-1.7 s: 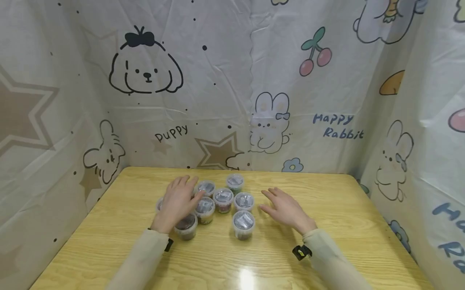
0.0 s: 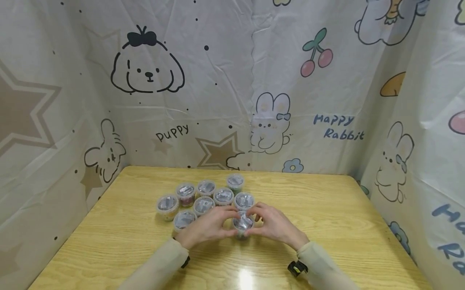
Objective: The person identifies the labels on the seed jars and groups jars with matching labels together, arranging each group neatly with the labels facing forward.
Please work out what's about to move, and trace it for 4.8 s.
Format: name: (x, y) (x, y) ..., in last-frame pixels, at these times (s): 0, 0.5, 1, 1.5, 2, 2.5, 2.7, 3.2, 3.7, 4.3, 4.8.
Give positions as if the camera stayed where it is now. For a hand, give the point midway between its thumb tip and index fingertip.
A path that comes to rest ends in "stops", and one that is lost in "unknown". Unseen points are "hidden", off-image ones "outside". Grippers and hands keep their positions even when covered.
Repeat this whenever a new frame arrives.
clear seed jar with green label: (243, 225) (243, 223) (240, 213) (241, 203) (244, 199) (244, 200) (243, 200) stops
left hand: (240, 224) (238, 225) (235, 219) (236, 208) (239, 198) (240, 200) (237, 200) (236, 200) (239, 199) (235, 199) (239, 196)
right hand: (244, 223) (246, 227) (245, 217) (244, 207) (250, 201) (250, 201) (249, 200) (247, 201) (247, 200) (245, 199) (246, 195)

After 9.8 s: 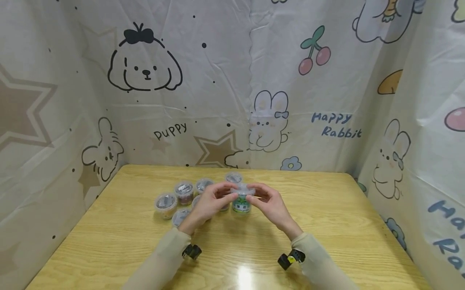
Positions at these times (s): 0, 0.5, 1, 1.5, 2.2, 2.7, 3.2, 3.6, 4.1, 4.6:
clear seed jar with green label: (242, 199) (243, 199) (244, 198) (250, 195) (258, 192) (272, 185) (285, 183) (293, 182) (308, 181) (314, 180)
left hand: (238, 190) (239, 192) (240, 192) (239, 188) (234, 192) (234, 194) (235, 196) (235, 199) (235, 200) (238, 202)
right hand: (246, 191) (244, 192) (244, 192) (250, 189) (263, 190) (275, 185) (286, 183) (294, 183) (307, 181) (313, 180)

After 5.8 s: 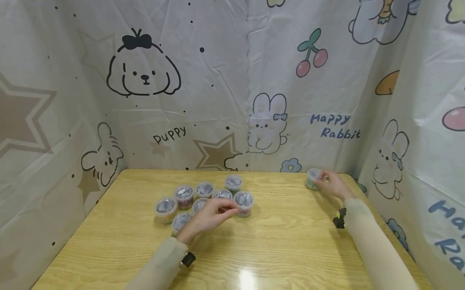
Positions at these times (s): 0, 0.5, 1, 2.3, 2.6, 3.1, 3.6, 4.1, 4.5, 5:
left hand: (239, 210) (239, 210) (240, 211) (232, 200) (232, 199) (234, 199) (237, 202) stops
right hand: (314, 180) (317, 180) (317, 179) (292, 179) (281, 185) (262, 194) (248, 202) (250, 206) (251, 205) (247, 203)

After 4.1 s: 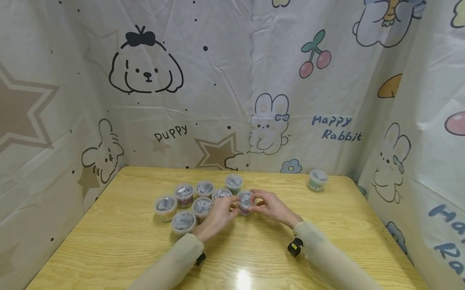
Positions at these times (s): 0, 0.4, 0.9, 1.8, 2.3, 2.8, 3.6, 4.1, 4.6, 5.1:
left hand: (240, 203) (241, 201) (240, 201) (240, 197) (238, 192) stops
right hand: (250, 206) (251, 205) (248, 203) (248, 199) (248, 194) (248, 194) (249, 192) stops

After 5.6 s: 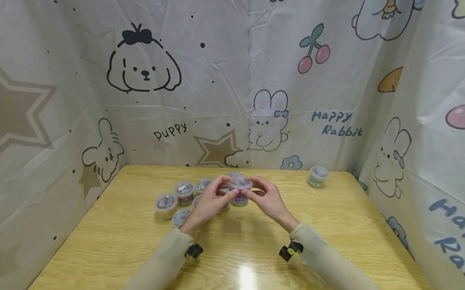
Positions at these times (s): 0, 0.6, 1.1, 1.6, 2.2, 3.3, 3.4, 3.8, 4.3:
clear seed jar with purple label: (240, 193) (241, 193) (241, 192) (240, 192) (242, 193) (245, 194) (246, 195) (249, 195) (263, 194)
right hand: (243, 184) (245, 183) (243, 186) (245, 191) (245, 193) (248, 195) (249, 196) (253, 196) (266, 196)

